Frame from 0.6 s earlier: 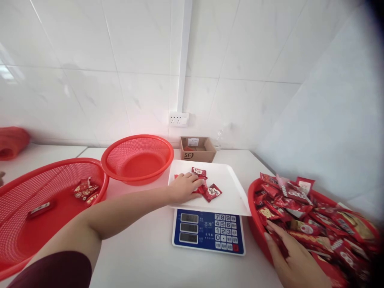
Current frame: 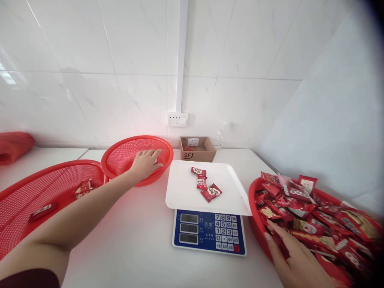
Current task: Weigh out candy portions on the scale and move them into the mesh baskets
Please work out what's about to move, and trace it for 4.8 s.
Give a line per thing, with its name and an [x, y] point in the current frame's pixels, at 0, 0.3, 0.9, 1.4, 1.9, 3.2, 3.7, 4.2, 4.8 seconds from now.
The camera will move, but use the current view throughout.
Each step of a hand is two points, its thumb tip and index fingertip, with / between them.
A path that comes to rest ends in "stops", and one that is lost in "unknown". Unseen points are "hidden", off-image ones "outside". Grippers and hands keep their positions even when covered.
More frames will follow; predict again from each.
large red packet with small candy: [150, 166] [137, 170] stops
bunch of three small red-and-white candies: [205, 183] [205, 183] [206, 182] [205, 176] [158, 153] [144, 172] stops
left hand: [162, 162]/[161, 151] [190, 179]/[188, 163] [218, 197]/[212, 185] [205, 183]/[208, 177] [162, 154]/[159, 149] [161, 202]/[160, 189] [161, 200]/[161, 187] stops
right hand: [267, 235]/[267, 223] [268, 235]/[267, 223] [268, 235]/[266, 223] [268, 236]/[265, 223] [267, 237]/[266, 223] [242, 202]/[244, 189] [281, 240]/[281, 222] [322, 232]/[309, 224] [298, 216]/[306, 212]

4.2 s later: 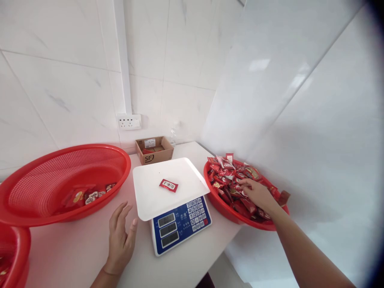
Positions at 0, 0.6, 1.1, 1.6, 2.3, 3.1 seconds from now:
bunch of small red candy packets: hidden [240, 180] [185, 183] [176, 194] [175, 188] [172, 191]
long orange-red candy bar: hidden hidden hidden [166, 191] [157, 198] [157, 198]
right hand: [244, 186]/[238, 184] [233, 181]/[235, 177] [181, 174]/[178, 169] [167, 180]/[166, 174] [181, 182]/[174, 177] [173, 199]/[168, 191]

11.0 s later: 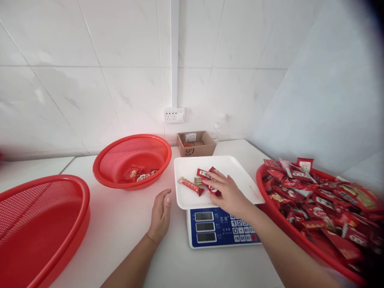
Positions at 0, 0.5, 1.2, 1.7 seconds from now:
right hand: [209, 193]/[201, 181] [306, 229]/[297, 214] [303, 227]/[301, 232] unknown

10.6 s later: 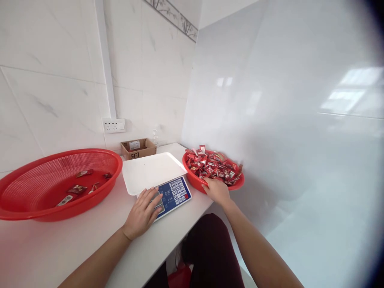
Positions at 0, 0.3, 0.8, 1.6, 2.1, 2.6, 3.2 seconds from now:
pink and red candy packet: hidden hidden hidden [199, 160] [185, 154] [162, 166] [163, 167]
left hand: [158, 207]/[163, 196] [157, 207]/[162, 197] [156, 205]/[162, 195] [142, 197]/[149, 188] [159, 173]/[159, 162] [164, 161]/[161, 168] [161, 162]/[159, 167]
right hand: [204, 184]/[204, 180] [205, 183]/[203, 179] [205, 184]/[202, 180] [200, 160]/[198, 160] [187, 151]/[185, 156] [168, 163]/[171, 170] [168, 162]/[171, 169]

